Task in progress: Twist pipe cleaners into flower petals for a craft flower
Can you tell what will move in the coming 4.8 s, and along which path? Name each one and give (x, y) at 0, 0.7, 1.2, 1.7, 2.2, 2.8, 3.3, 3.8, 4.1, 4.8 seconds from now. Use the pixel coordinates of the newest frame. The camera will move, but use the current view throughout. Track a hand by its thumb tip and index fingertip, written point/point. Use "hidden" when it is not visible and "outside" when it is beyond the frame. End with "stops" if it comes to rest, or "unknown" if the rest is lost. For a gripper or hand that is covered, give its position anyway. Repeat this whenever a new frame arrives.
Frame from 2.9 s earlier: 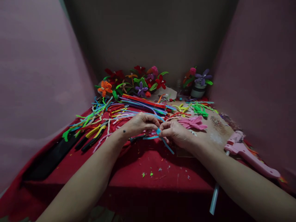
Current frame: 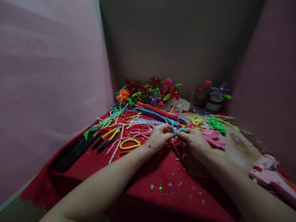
light blue pipe cleaner: (175, 131) (177, 132) (183, 129) (183, 129) (180, 129) (180, 133) (182, 131) (183, 128) (195, 128) (212, 132)
left hand: (176, 135)/(177, 133) (178, 131)/(174, 138) (174, 134)/(173, 136) (177, 133)/(178, 130) (177, 133)/(174, 140) (180, 135)/(173, 139) (178, 136)/(173, 139) (175, 132)/(172, 135) (187, 131)/(180, 134) (177, 122)/(177, 123)
right hand: (175, 133)/(176, 138) (176, 131)/(177, 134) (178, 132)/(182, 136) (180, 132)/(183, 135) (176, 132)/(179, 135) (179, 126)/(181, 137) (178, 126)/(179, 132) (177, 132)/(179, 143) (172, 140)/(183, 150) (168, 144)/(179, 152)

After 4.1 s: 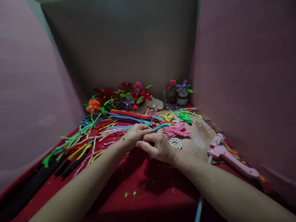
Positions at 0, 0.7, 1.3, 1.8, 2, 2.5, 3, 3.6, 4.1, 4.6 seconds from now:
light blue pipe cleaner: (159, 127) (174, 127) stops
light blue pipe cleaner: hidden (151, 131) (146, 128) (151, 124) (156, 123) (158, 122) (153, 124) (147, 132) (145, 129) (143, 126)
left hand: (155, 131)/(151, 135) (149, 124)/(150, 125) (137, 125)/(138, 125) (146, 129)/(148, 127) (143, 128)/(145, 126) (148, 130)/(148, 127) (147, 124)/(149, 133) (148, 127)/(147, 131) (145, 124)/(142, 130) (146, 125)/(146, 127)
right hand: (138, 144)/(150, 151) (137, 148)/(148, 153) (140, 156)/(146, 159) unknown

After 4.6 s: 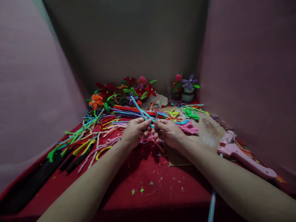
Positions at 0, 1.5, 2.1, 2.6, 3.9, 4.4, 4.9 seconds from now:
light blue pipe cleaner: (149, 121) (145, 116) (144, 114) (146, 118) (153, 122) (149, 128) (149, 126)
left hand: (152, 120)/(152, 122) (152, 120)/(149, 124) (154, 121)/(151, 124) (152, 121)/(147, 124) (152, 129)/(151, 133) (151, 129)/(148, 131) (151, 128)/(152, 126)
right hand: (153, 121)/(155, 127) (153, 126)/(149, 129) (151, 128)/(150, 131) (151, 129)/(150, 129) (153, 133)/(155, 135) (154, 130)/(155, 136) (150, 127)/(152, 132)

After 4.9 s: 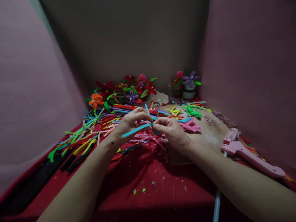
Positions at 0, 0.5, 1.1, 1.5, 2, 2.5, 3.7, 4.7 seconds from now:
light blue pipe cleaner: (150, 124) (151, 120) (151, 121) (153, 133) (153, 132) (154, 131) (151, 131) (155, 129)
left hand: (152, 127)/(153, 124) (154, 125)/(150, 130) (154, 127)/(150, 130) (154, 130)/(150, 133) (153, 127)/(151, 129) (152, 128)/(152, 132) (151, 130)/(151, 130) (152, 128)/(151, 130)
right hand: (151, 125)/(153, 130) (154, 128)/(154, 133) (153, 128)/(152, 133) (153, 126)/(148, 127) (151, 131)/(153, 133) (154, 128)/(155, 134) (149, 129)/(154, 131) (153, 125)/(157, 129)

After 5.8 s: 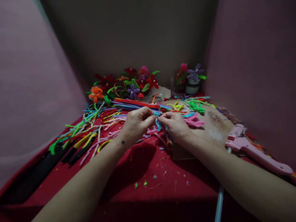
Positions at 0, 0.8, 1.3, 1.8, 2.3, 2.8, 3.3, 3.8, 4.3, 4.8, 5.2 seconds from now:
light blue pipe cleaner: (158, 121) (158, 120) (159, 119) (162, 117) (161, 118) (160, 117) (153, 110) (155, 111) (154, 111) (160, 113) (163, 116)
left hand: (158, 117)/(155, 120) (163, 124)/(153, 127) (166, 126)/(159, 121) (160, 138)/(161, 135) (165, 126)/(164, 124) (162, 120)/(159, 122) (154, 114)/(151, 115) (157, 117)/(155, 117) (156, 118)/(156, 116) (162, 121)/(160, 120) (164, 123)/(159, 125)
right hand: (157, 118)/(160, 122) (156, 116)/(160, 120) (159, 113)/(162, 116) (163, 110)/(166, 113) (161, 112)/(164, 114) (161, 111)/(164, 115) (154, 119)/(159, 122) (158, 114)/(160, 114) (157, 114)/(156, 122) (157, 113)/(160, 118) (162, 108)/(165, 116)

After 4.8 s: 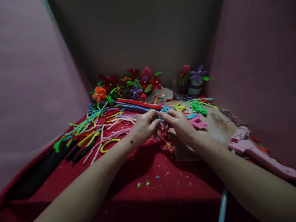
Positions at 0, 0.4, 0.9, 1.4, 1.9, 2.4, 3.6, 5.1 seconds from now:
light blue pipe cleaner: (163, 113) (166, 117) (164, 113) (159, 122) (158, 122) (158, 123) (157, 123) (160, 117)
left hand: (165, 121)/(163, 120) (167, 123)/(162, 125) (165, 122)/(160, 123) (159, 119)/(158, 120) (158, 118)/(158, 117) (158, 119)/(154, 120) (160, 118)/(156, 120) (156, 123)/(156, 126)
right hand: (160, 113)/(162, 119) (165, 108)/(168, 117) (160, 115)/(161, 118) (152, 126)/(154, 132) (154, 126)/(158, 131) (154, 127)/(158, 133) (155, 127)/(155, 131) (158, 121)/(164, 124)

